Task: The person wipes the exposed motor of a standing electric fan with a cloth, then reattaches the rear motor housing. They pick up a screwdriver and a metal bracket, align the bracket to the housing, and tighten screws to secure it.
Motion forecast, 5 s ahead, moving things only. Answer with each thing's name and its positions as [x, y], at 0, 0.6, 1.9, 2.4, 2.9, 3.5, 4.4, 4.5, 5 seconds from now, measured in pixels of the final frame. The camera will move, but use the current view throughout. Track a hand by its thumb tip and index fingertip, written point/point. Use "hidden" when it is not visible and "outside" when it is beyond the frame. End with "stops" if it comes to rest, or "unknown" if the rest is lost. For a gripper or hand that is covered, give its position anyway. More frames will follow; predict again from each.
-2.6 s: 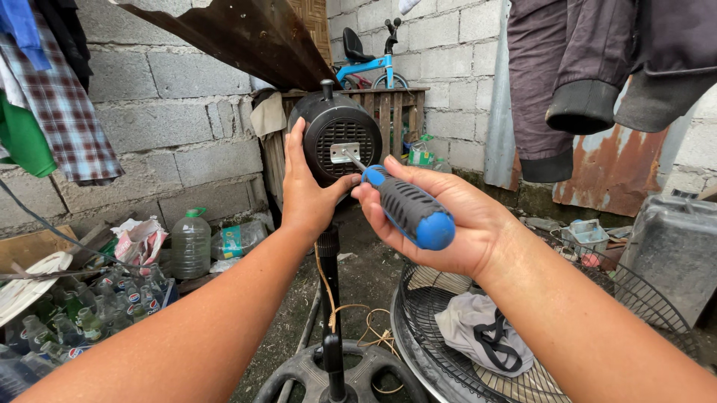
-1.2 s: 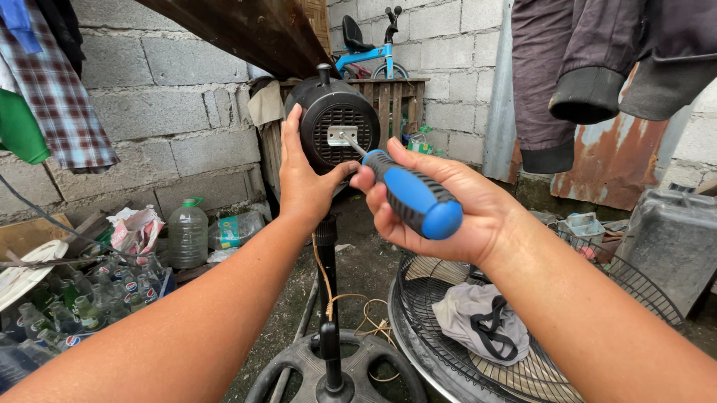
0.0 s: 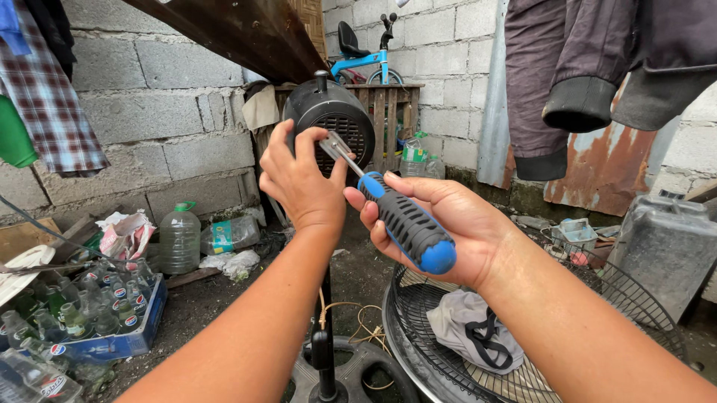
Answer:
blue and black screwdriver: [397, 215] [390, 218] [379, 229] [386, 192] [383, 179] [392, 182] [381, 189] [382, 194] [386, 218]
small metal bracket: [335, 147] [339, 151] [318, 137] [318, 137] [318, 137] [318, 137] [318, 137] [318, 137] [323, 145]
black fan motor housing: [329, 128] [335, 131] [332, 133] [338, 121] [339, 113] [337, 120] [333, 126] stops
left hand: [347, 159]/[323, 136] [342, 172]/[340, 139] [278, 160]/[341, 178] [284, 130]/[334, 127] [285, 123]/[337, 131] [281, 132]/[331, 148] [277, 135]/[336, 151] [278, 127]/[338, 153] [336, 141]/[326, 153]
right hand: [393, 178]/[368, 186] [379, 163]/[357, 184] [373, 190]/[355, 207] [377, 142]/[353, 165] [377, 136]/[351, 154] [383, 147]/[350, 169] [367, 154]/[347, 167] [371, 158]/[347, 172] [377, 181]/[357, 190]

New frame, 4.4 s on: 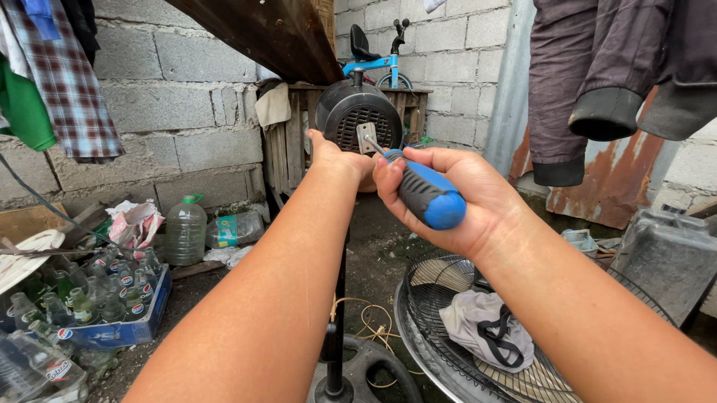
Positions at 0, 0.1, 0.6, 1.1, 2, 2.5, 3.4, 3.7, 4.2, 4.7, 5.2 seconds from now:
blue and black screwdriver: [417, 184] [418, 188] [421, 212] [433, 205] [419, 193] [414, 183] [415, 200] [413, 203] [414, 195] [415, 190] [412, 187]
small metal bracket: [366, 138] [366, 138] [374, 137] [379, 136] [321, 138] hidden hidden hidden hidden hidden hidden
black fan motor housing: [360, 121] [360, 121] [361, 122] [376, 119] [375, 137] [374, 125] [371, 134] [370, 137] [366, 134] [370, 129] [366, 124]
left hand: [305, 127]/[360, 146] [307, 120]/[362, 148] [366, 136]/[356, 147] [373, 142]/[361, 147] [301, 133]/[300, 142] [323, 177]/[324, 182] [365, 203]/[349, 189] [360, 205]/[342, 177] [362, 200]/[351, 195] [358, 209]/[341, 191] [348, 149]/[309, 127]
right hand: [406, 149]/[384, 161] [409, 153]/[384, 166] [414, 176]/[392, 183] [406, 178]/[417, 184] [392, 170]/[402, 166] [393, 151]/[397, 157] [392, 161]/[400, 165] [389, 163]/[397, 165] [387, 154]/[399, 136] [389, 146]/[394, 144] [386, 138]/[388, 147]

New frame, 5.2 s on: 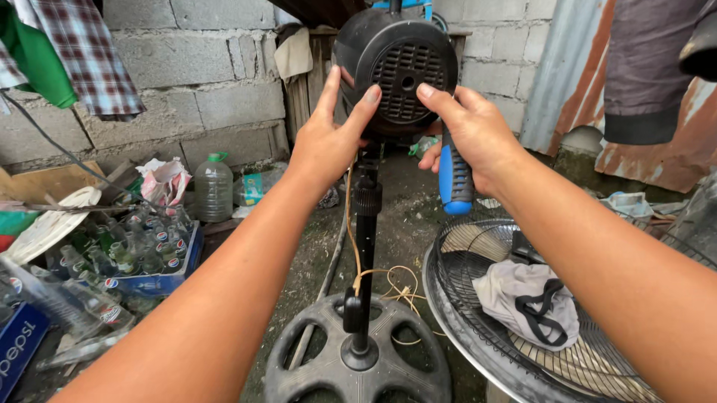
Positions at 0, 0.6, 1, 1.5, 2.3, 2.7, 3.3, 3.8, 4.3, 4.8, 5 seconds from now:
blue and black screwdriver: [453, 151] [445, 117] [441, 104] [424, 119] [416, 117] [419, 121] [419, 122] [420, 123] [424, 138] stops
small metal bracket: hidden hidden hidden hidden [359, 66] [376, 58] [376, 47] [386, 42] [411, 74] [389, 83] [391, 77]
black fan motor housing: [398, 73] [389, 60] [387, 46] [388, 51] [384, 52] [389, 58] [388, 59] [391, 58] [387, 69] stops
left hand: [375, 103]/[328, 79] [361, 56]/[361, 100] [361, 32]/[349, 88] [363, 32]/[356, 83] [347, 59]/[355, 57] [365, 44]/[370, 57] [369, 42]/[372, 51] [381, 50]/[366, 35] [406, 76]/[409, 58] [390, 83]/[390, 67] [389, 77]/[388, 58]
right hand: [424, 89]/[423, 102] [410, 60]/[418, 87] [410, 40]/[417, 74] [401, 64]/[413, 65] [392, 62]/[409, 70] [397, 65]/[411, 77] [394, 67]/[409, 82] [395, 68]/[409, 81] [398, 88]/[413, 90] stops

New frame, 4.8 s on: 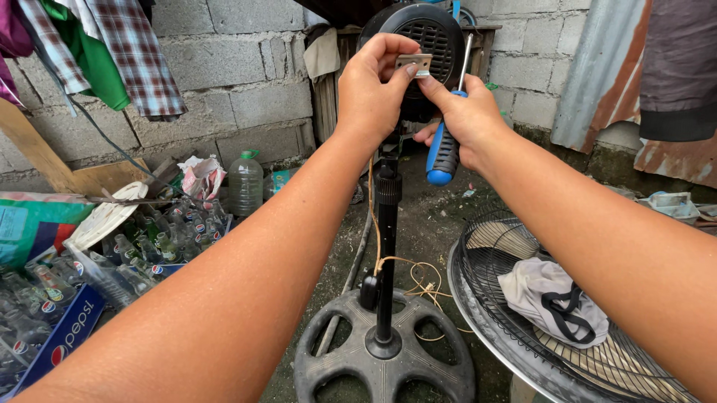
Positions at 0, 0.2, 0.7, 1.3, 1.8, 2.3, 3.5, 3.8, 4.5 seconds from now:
blue and black screwdriver: [450, 125] [449, 124] [452, 124] [468, 127] [466, 123] [470, 120] [468, 113] stops
small metal bracket: [413, 65] [416, 60] [424, 61] [434, 68] [443, 75] [448, 73] [448, 74] [442, 85] [439, 87]
black fan motor housing: [414, 56] [414, 55] [417, 57] [426, 61] [431, 64] [426, 61] [423, 59] stops
left hand: [414, 66]/[415, 49] [413, 59]/[413, 41] [419, 59]/[416, 43] [430, 70]/[428, 53] [433, 76]/[438, 62] [442, 84]/[450, 56] [434, 104]/[447, 57] [431, 112]/[454, 56] [433, 105]/[432, 71]
right hand: [424, 74]/[440, 78] [422, 74]/[440, 77] [422, 80]/[440, 79] [437, 88]/[469, 92] [437, 70]/[444, 82] [448, 69]/[454, 92] [444, 77]/[457, 89] [446, 75]/[459, 99] [439, 93]/[445, 94]

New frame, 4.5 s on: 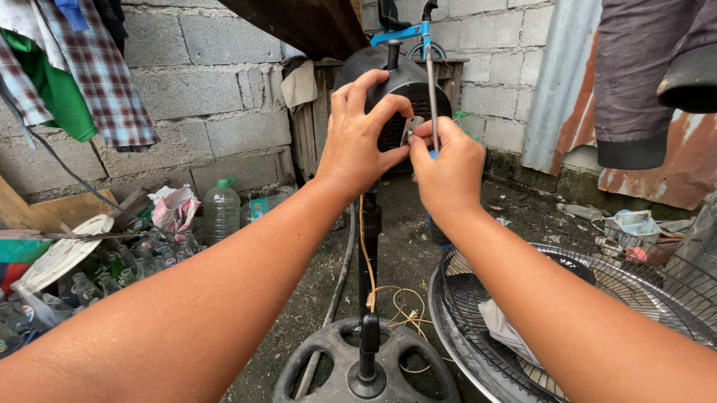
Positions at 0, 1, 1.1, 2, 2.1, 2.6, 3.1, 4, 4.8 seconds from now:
blue and black screwdriver: [437, 154] [433, 162] [434, 157] [442, 166] [440, 160] [436, 164] [434, 163] [436, 171] [440, 168]
left hand: [407, 147]/[404, 117] [407, 155]/[409, 119] [407, 156]/[407, 120] [408, 154]/[419, 120] stops
right hand: [412, 136]/[419, 137] [414, 139]/[426, 133] [414, 137]/[422, 138] [416, 138]/[430, 144] [417, 138]/[430, 138] [415, 136]/[424, 147] [415, 128]/[425, 147] [419, 119]/[425, 139] [420, 123]/[431, 142]

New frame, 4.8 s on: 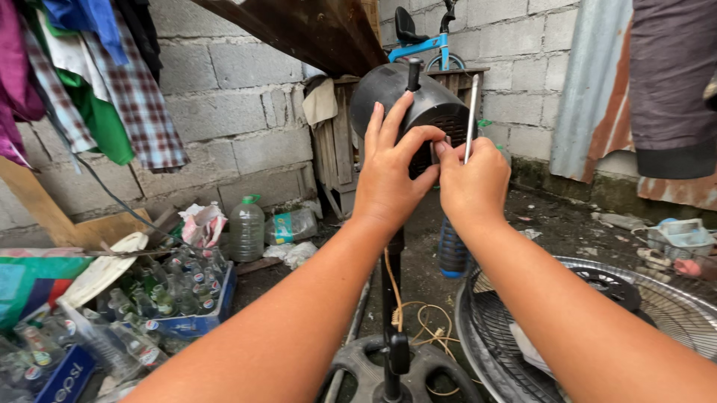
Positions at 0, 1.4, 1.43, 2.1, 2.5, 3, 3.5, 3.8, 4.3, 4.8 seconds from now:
blue and black screwdriver: [463, 188] [464, 207] [464, 208] [477, 207] [502, 253] [506, 267] [506, 271] [493, 289] [485, 284] [495, 271]
small metal bracket: [440, 148] [439, 151] [439, 152] [443, 158] stops
left hand: [437, 171]/[438, 138] [433, 164]/[420, 142] [433, 164]/[419, 143] [438, 172]/[438, 149] [439, 170]/[436, 148] [440, 172]/[436, 149] [438, 173]/[435, 151] [437, 175]/[439, 150] [427, 178]/[430, 133] [511, 257]/[504, 282]
right hand: [441, 143]/[453, 162] [444, 148]/[448, 168] [445, 150]/[447, 168] [450, 155]/[451, 174] [477, 197]/[466, 195] [475, 220]/[469, 213] [471, 218]/[465, 214] [466, 211]/[450, 221] [463, 201]/[445, 211] [464, 190]/[443, 195]

